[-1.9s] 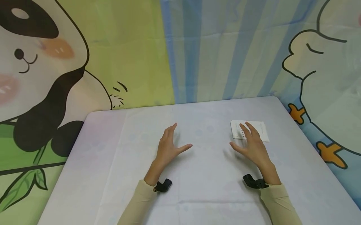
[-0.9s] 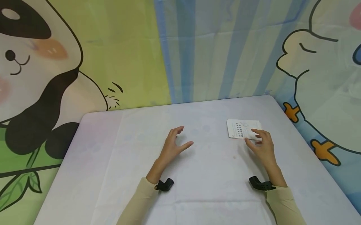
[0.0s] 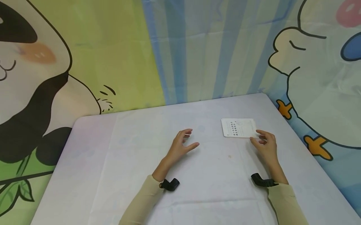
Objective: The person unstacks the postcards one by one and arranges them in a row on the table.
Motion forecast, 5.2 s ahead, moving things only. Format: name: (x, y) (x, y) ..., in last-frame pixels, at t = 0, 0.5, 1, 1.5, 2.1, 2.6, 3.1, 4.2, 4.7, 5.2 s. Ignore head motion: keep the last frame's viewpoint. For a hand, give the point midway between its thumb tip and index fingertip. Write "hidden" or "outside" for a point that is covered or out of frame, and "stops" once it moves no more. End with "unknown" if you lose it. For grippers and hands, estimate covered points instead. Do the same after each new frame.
left hand: (194, 137) (201, 139) (206, 139) (213, 138) (218, 137) (222, 136) stops

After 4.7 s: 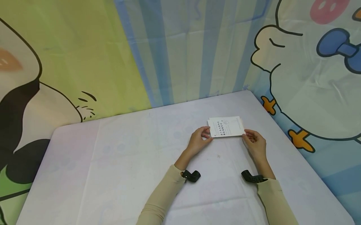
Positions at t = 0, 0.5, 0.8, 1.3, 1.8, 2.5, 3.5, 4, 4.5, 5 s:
white postcard with small vertical text: (227, 127) (226, 127) (226, 128) (227, 128) (226, 128) (227, 133) (228, 143) (228, 148) stops
left hand: (210, 133) (209, 134) (209, 134) (209, 135) (208, 136) (209, 139) (210, 150) (209, 155) stops
right hand: (244, 133) (244, 133) (243, 134) (244, 135) (243, 135) (244, 140) (247, 151) (248, 156) stops

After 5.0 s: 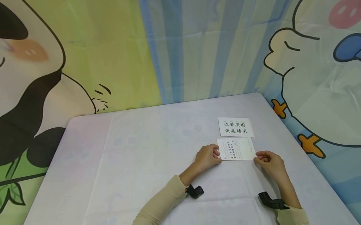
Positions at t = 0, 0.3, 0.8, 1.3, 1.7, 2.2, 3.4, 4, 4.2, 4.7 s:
left hand: (218, 155) (218, 155) (219, 154) (221, 153) (219, 147) (219, 142) (219, 135) stops
right hand: (256, 159) (256, 159) (257, 157) (256, 154) (256, 148) (253, 142) (253, 136) stops

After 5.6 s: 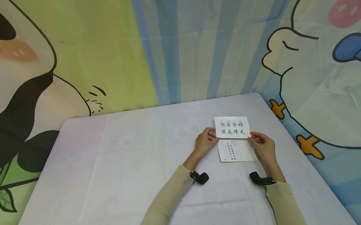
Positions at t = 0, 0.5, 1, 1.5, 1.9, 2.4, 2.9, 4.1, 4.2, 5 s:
white postcard with large black calligraphy: (232, 128) (231, 128) (229, 127) (226, 128) (221, 129) (215, 132) (212, 133) (205, 138) (204, 139) (200, 147)
left hand: (216, 134) (214, 135) (213, 136) (209, 136) (204, 138) (199, 140) (195, 142) (188, 147) (187, 148) (182, 156)
right hand: (250, 136) (249, 136) (247, 136) (244, 136) (240, 137) (235, 139) (231, 142) (223, 146) (223, 147) (219, 155)

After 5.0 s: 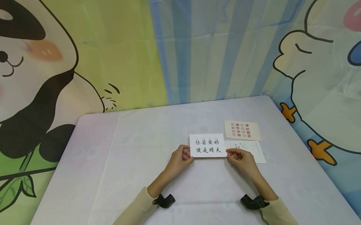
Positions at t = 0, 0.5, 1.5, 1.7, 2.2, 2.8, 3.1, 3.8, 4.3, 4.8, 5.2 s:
white postcard with large black calligraphy: (208, 146) (208, 150) (209, 153) stops
left hand: (190, 154) (190, 158) (191, 163) (191, 162) (191, 162) (194, 161) (196, 159) (204, 152) (213, 150) (219, 147) (224, 146)
right hand: (227, 155) (228, 159) (228, 162) (228, 162) (228, 162) (228, 161) (232, 158) (241, 149) (242, 148) (251, 143) (256, 140)

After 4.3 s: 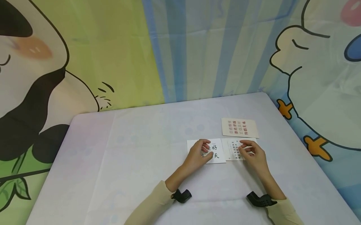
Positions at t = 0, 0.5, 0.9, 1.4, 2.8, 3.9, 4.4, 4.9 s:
left hand: (210, 149) (216, 145) (221, 144) (223, 138) (223, 134) stops
right hand: (239, 146) (247, 141) (253, 137) (255, 135) (256, 136) (259, 133) (256, 133) (256, 133)

